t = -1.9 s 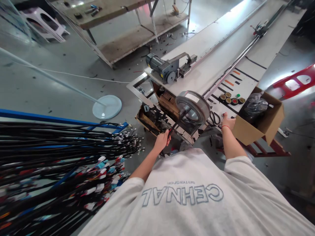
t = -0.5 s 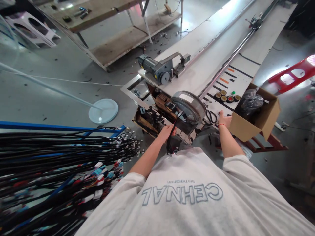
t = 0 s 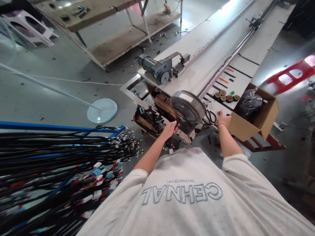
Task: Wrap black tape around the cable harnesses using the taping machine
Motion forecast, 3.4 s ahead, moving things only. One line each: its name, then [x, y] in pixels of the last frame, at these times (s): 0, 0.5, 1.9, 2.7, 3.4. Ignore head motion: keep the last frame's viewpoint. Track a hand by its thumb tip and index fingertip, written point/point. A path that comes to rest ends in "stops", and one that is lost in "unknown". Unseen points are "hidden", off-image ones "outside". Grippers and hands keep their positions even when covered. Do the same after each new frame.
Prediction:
black cable harness: [176, 126] [175, 128] [177, 116] [197, 96] [196, 93]
black scissors: [210, 115] [210, 115] hidden [204, 113] [179, 123]
left hand: [178, 121]/[179, 127] [176, 129]/[175, 134] [178, 116]/[177, 118] [177, 113]/[172, 113] [170, 108]/[167, 109]

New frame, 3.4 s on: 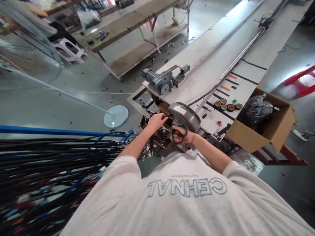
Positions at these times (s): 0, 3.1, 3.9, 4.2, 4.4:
black cable harness: [194, 103] [170, 131] [107, 198] outside outside
left hand: [168, 117]/[165, 118] [171, 133]/[172, 142] [118, 202]/[136, 196] unknown

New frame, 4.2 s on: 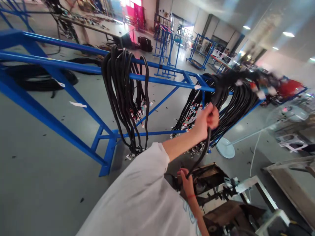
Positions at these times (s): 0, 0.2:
black cable harness: [208, 139] [179, 116]
left hand: [210, 101]/[214, 114] [179, 68]/[178, 61]

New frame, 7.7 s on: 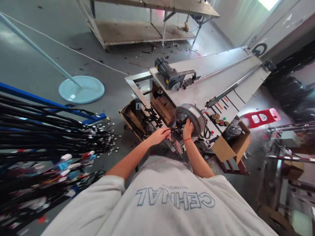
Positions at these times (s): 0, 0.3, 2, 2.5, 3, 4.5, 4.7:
black cable harness: [173, 130] [177, 120] hidden hidden hidden [164, 139] [160, 140]
left hand: [172, 130]/[170, 136] [177, 118]/[175, 123] unknown
right hand: [185, 118]/[184, 118] [174, 127]/[178, 124] [214, 91]/[207, 97] [205, 99]/[209, 105] [209, 102]/[205, 102] [217, 120]/[221, 121] [213, 123]/[215, 121]

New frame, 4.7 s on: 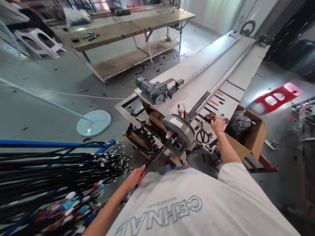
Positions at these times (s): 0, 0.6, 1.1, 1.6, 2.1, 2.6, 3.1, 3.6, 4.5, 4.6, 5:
black cable harness: [154, 157] [170, 140] [167, 142] [167, 143] [167, 141] [167, 142] [161, 152] [164, 145] [160, 151] [158, 154] [161, 151]
left hand: [145, 166]/[140, 178] [170, 143]/[167, 147] [166, 145]/[163, 149] [167, 147]/[163, 149] [166, 146]/[164, 148] [166, 146]/[165, 149] [156, 160]/[156, 162] [161, 151]/[161, 151] [154, 165]/[151, 170] [150, 166]/[146, 173] [155, 161]/[151, 169]
right hand: [211, 123]/[214, 119] [212, 132]/[222, 135] [214, 131]/[222, 134] [214, 131]/[222, 134] [214, 131]/[220, 134] [213, 131]/[221, 134] stops

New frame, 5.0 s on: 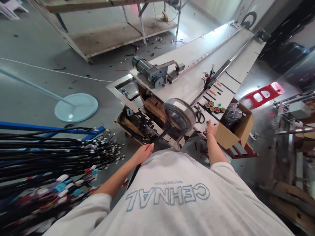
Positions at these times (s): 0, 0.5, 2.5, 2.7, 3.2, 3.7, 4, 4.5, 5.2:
black cable harness: [161, 135] [162, 134] [195, 105] [193, 105] [190, 99] [192, 101] [194, 101] [192, 102] [169, 135]
black scissors: [199, 115] [199, 115] [199, 115] [198, 115] [168, 129] [203, 124] [198, 119] stops
left hand: [156, 144]/[151, 152] [158, 143]/[153, 151] [176, 123]/[173, 128] [173, 122]/[169, 122] [166, 115]/[163, 108] [171, 124]/[173, 123] [175, 122]/[177, 126] [176, 124]/[175, 128] [168, 139]/[164, 146]

